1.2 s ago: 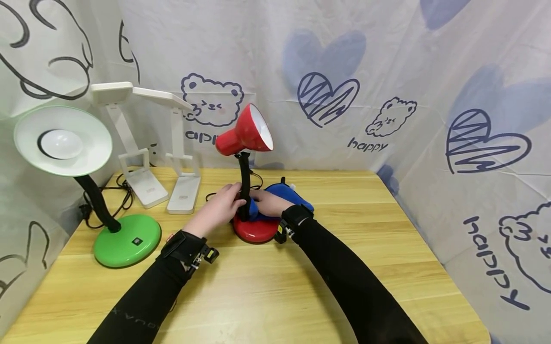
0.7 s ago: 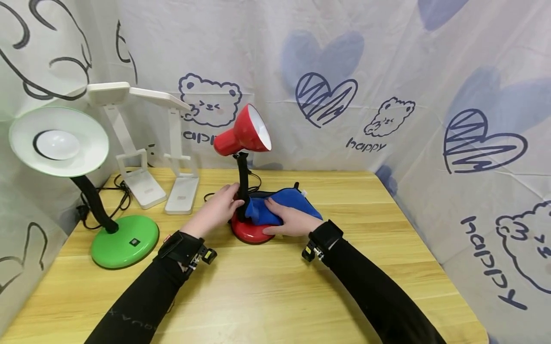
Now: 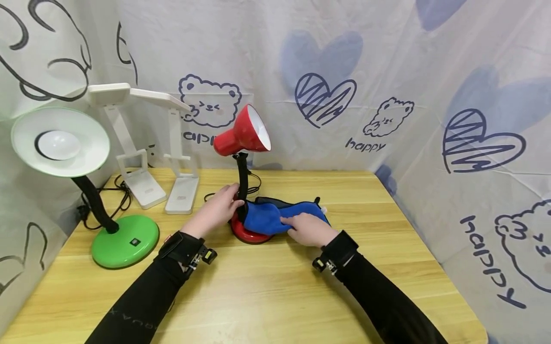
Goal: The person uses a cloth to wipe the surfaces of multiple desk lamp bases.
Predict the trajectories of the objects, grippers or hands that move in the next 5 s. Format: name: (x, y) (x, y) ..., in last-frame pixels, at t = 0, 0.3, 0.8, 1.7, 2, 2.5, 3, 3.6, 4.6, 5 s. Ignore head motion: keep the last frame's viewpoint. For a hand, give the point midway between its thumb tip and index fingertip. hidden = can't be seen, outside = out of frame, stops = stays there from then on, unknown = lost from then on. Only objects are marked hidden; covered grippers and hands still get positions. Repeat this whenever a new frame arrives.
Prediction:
red desk lamp: (244, 174) (243, 174) (243, 174) (245, 175) (257, 173) (307, 169) (325, 171) (343, 162) (362, 155) (361, 156)
blue cloth: (284, 215) (298, 213) (316, 211) (360, 210) (365, 209) (369, 214) (376, 213) (396, 215) stops
left hand: (241, 197) (241, 198) (241, 198) (244, 230) (258, 228) (293, 212) (306, 219) (322, 203) (333, 195) (329, 197)
right hand: (281, 225) (301, 203) (330, 190) (384, 198) (391, 199) (394, 202) (404, 205) (425, 215) stops

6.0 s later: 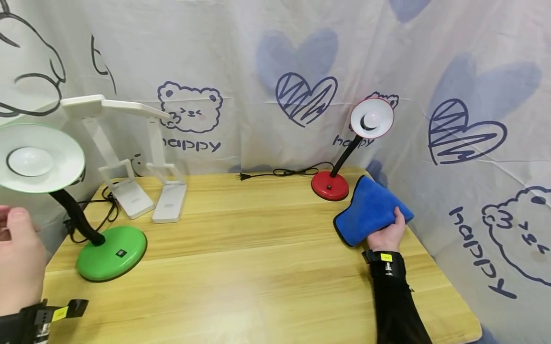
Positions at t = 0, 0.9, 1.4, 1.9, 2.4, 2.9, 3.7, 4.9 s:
green desk lamp: (67, 201) (66, 201) (71, 201) (149, 194) (217, 192) (221, 193) stops
blue cloth: (369, 210) (369, 213) (368, 212) (368, 212) (368, 211) (367, 210) (304, 207) (258, 221)
left hand: (8, 208) (95, 218) (101, 234) (168, 231) (223, 227) (217, 226) (216, 227) (220, 233)
right hand: (393, 206) (393, 208) (392, 207) (393, 206) (393, 205) (392, 204) (304, 204) (247, 246)

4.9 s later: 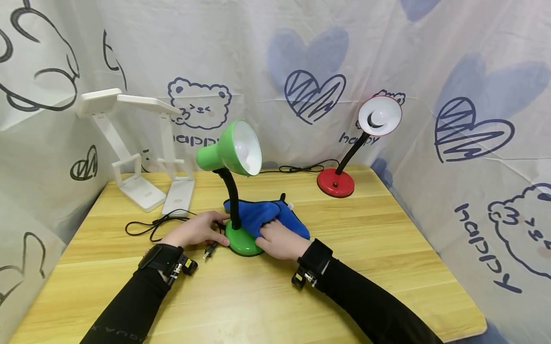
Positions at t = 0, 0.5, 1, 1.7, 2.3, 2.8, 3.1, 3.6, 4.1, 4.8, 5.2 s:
blue cloth: (267, 217) (274, 238) (267, 219) (265, 218) (263, 242) (252, 236) (258, 236) (265, 225) (260, 210) (271, 226) (272, 238)
right hand: (257, 241) (262, 269) (253, 245) (249, 245) (250, 279) (233, 263) (255, 263) (261, 250) (251, 231) (274, 249) (274, 269)

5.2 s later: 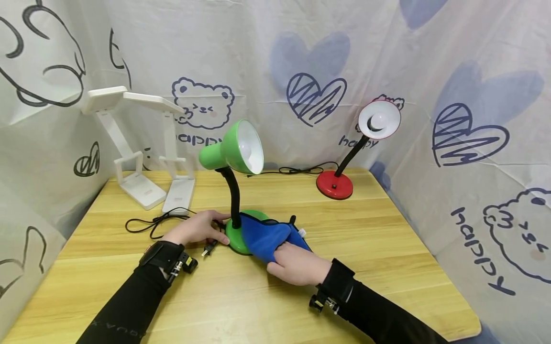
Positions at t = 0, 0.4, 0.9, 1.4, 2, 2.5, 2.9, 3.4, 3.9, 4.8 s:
blue cloth: (272, 237) (254, 236) (251, 235) (266, 227) (256, 207) (242, 205) (262, 213) (276, 231) (268, 221) (244, 206)
right hand: (273, 267) (248, 268) (247, 262) (269, 249) (248, 223) (234, 207) (254, 203) (275, 229) (260, 216) (238, 214)

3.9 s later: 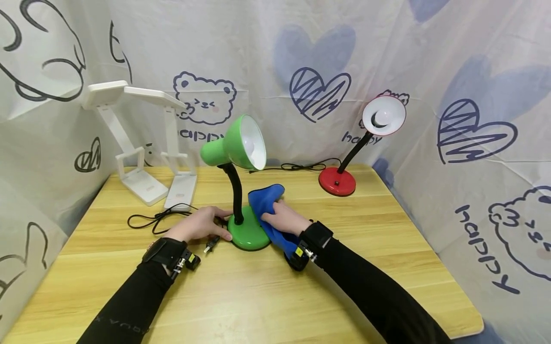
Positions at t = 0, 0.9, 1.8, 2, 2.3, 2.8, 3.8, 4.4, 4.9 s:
blue cloth: (270, 218) (247, 203) (268, 202) (278, 214) (278, 216) (259, 194) (243, 200) (271, 210) (272, 237)
right hand: (262, 213) (240, 210) (266, 214) (274, 227) (271, 225) (258, 201) (239, 212) (268, 222) (259, 252)

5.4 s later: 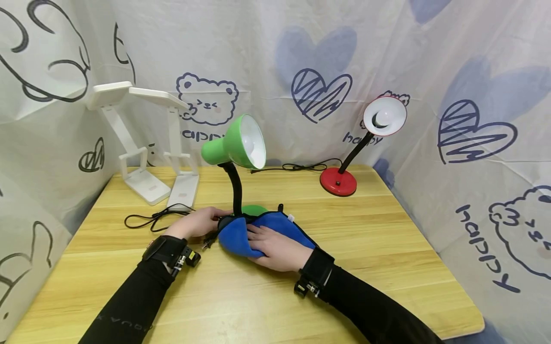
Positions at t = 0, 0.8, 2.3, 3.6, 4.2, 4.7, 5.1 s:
blue cloth: (257, 232) (256, 223) (267, 242) (230, 249) (241, 260) (231, 248) (238, 257)
right hand: (243, 250) (250, 226) (267, 231) (226, 240) (237, 251) (227, 236) (232, 248)

